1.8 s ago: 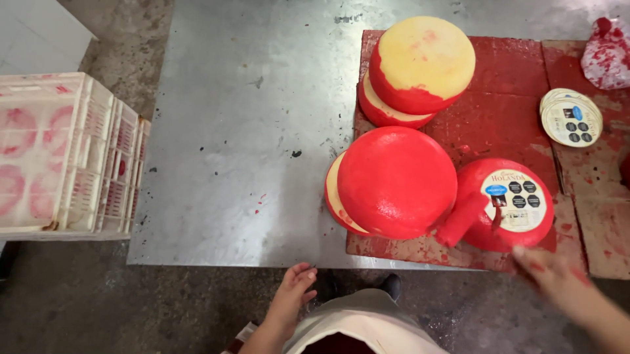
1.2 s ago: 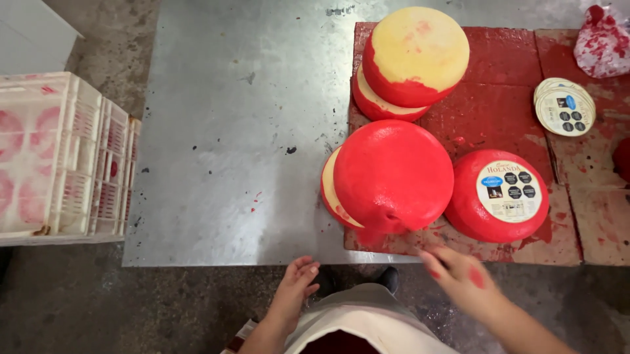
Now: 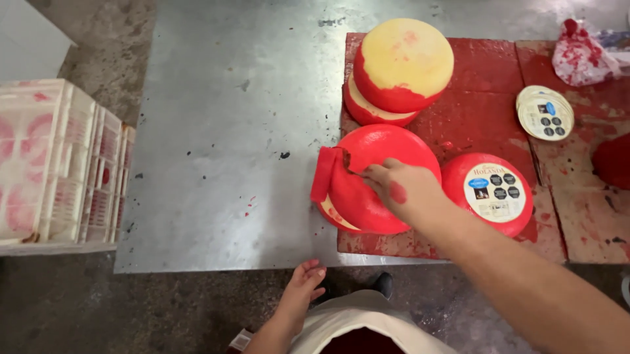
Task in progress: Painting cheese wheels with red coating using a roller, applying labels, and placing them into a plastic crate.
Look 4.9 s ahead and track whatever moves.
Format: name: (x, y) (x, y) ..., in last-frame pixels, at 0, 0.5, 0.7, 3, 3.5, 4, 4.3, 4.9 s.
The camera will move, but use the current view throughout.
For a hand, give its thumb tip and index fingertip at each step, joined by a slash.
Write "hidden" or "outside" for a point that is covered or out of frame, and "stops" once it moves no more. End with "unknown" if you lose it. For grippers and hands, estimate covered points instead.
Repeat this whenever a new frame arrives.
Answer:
small paint roller: (326, 173) (414, 151) (407, 124) outside outside outside hidden hidden
round Holanda cheese label: (546, 115) (546, 115) (546, 115) (546, 115) (541, 114) (538, 120) (569, 98) (452, 209)
left hand: (320, 269)/(318, 263) (309, 272)/(305, 266) (319, 265)/(316, 255) unknown
right hand: (369, 183)/(369, 174) (469, 172)/(461, 170) (448, 159)/(437, 155) (607, 182)/outside (513, 139)/(520, 126) (532, 136)/(532, 135) (578, 113)/(588, 114) (484, 177)/(466, 163)

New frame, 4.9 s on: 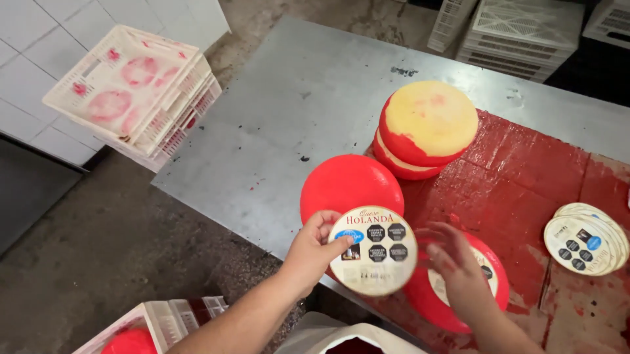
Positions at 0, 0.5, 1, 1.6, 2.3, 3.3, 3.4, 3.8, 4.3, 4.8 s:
red coated cheese wheel: (351, 195) (351, 195) (351, 195) (351, 195) (351, 195) (351, 195) (351, 195) (351, 195) (351, 195) (359, 210)
round Holanda cheese label: (372, 251) (350, 201) (350, 195) (353, 196) (351, 197) (351, 197) (351, 197) (351, 197) (351, 197) (360, 205)
left hand: (351, 238)/(344, 222) (329, 192)/(318, 154) (330, 187)/(330, 150) (342, 211)/(348, 170) (341, 202)/(338, 157) (265, 194)/(287, 201) (260, 195)/(282, 202) (253, 200)/(275, 208) (263, 202)/(286, 210) (292, 192)/(321, 204)
right hand: (431, 246)/(426, 228) (379, 205)/(396, 189) (378, 205)/(394, 188) (369, 214)/(383, 170) (371, 207)/(386, 171) (346, 201)/(332, 191) (355, 185)/(342, 172) (378, 214)/(366, 209) (396, 184)/(388, 155) (434, 186)/(407, 201)

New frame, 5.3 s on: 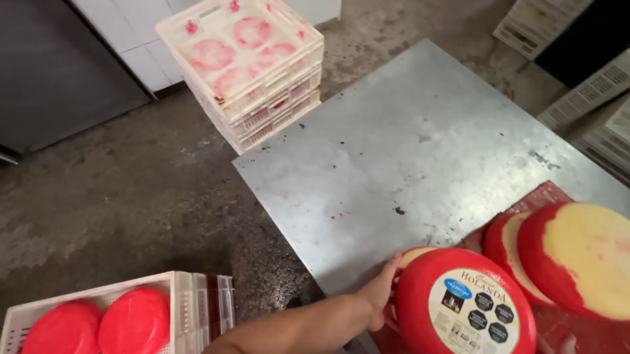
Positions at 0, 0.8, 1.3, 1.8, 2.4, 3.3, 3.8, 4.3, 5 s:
red coated cheese wheel: (466, 307) (278, 172) (224, 95) (228, 55) (233, 81) stops
round Holanda cheese label: (474, 314) (274, 168) (219, 90) (226, 51) (232, 76) (231, 68) stops
left hand: (399, 249)/(417, 279) (220, 131)/(244, 145) (178, 84)/(191, 85) (203, 35)/(215, 50) (217, 58)/(226, 71) (246, 57)/(250, 51) (289, 179)/(298, 165) (361, 243)/(381, 234) outside
right hand: (560, 316)/(511, 303) (349, 174)/(329, 176) (272, 71)/(264, 90) (254, 37)/(257, 55) (261, 74)/(253, 86) (274, 122)/(277, 125) (353, 294)/(356, 292) outside outside

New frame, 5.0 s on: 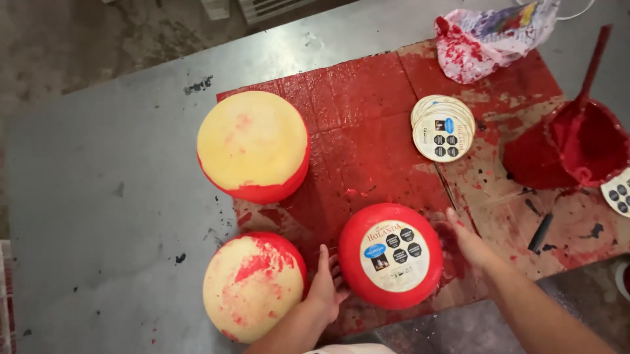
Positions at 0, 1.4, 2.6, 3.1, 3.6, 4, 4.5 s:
red coated cheese wheel: (391, 256) (387, 256) (303, 262) outside outside outside outside
left hand: (322, 247)/(343, 253) (320, 248)/(340, 255) (242, 270)/(260, 249) outside outside outside outside
right hand: (449, 207)/(423, 219) (508, 235)/(510, 230) unknown

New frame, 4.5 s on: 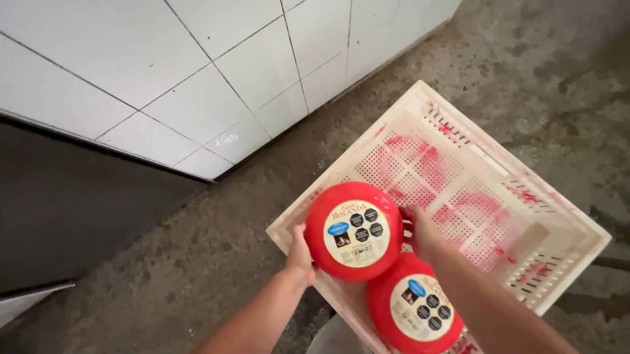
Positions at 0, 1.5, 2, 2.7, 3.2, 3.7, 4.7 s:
left hand: (308, 218)/(325, 226) (379, 314)/(369, 295) outside outside outside outside outside
right hand: (406, 209)/(391, 210) outside outside outside outside outside outside

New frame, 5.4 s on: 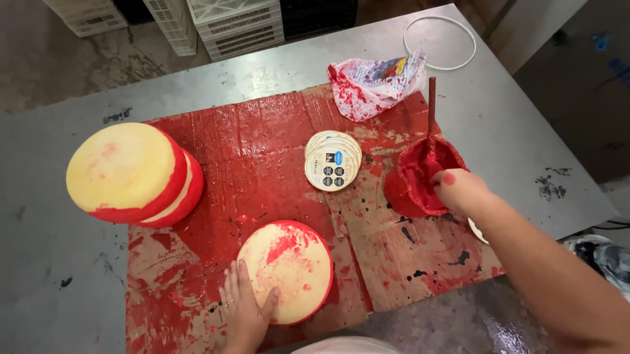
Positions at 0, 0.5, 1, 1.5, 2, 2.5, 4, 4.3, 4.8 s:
small paint roller: (431, 173) (431, 176) (442, 171) (447, 175) (452, 173) (460, 175) (310, 236) (311, 221) (339, 253)
left hand: (276, 290)/(241, 263) (277, 287)/(243, 260) (276, 287)/(241, 259) (278, 287)/(243, 259) (279, 288)/(243, 261) (270, 312)/(236, 288) outside/(209, 334) (225, 341)/(207, 317) (242, 281)/(225, 277)
right hand: (447, 186)/(434, 184) (463, 200)/(456, 191) (466, 199)/(460, 187) (476, 208)/(469, 196) (479, 211)/(475, 201) (479, 222)/(474, 212) (357, 256)/(349, 251) (353, 245)/(346, 241) (365, 292)/(359, 282)

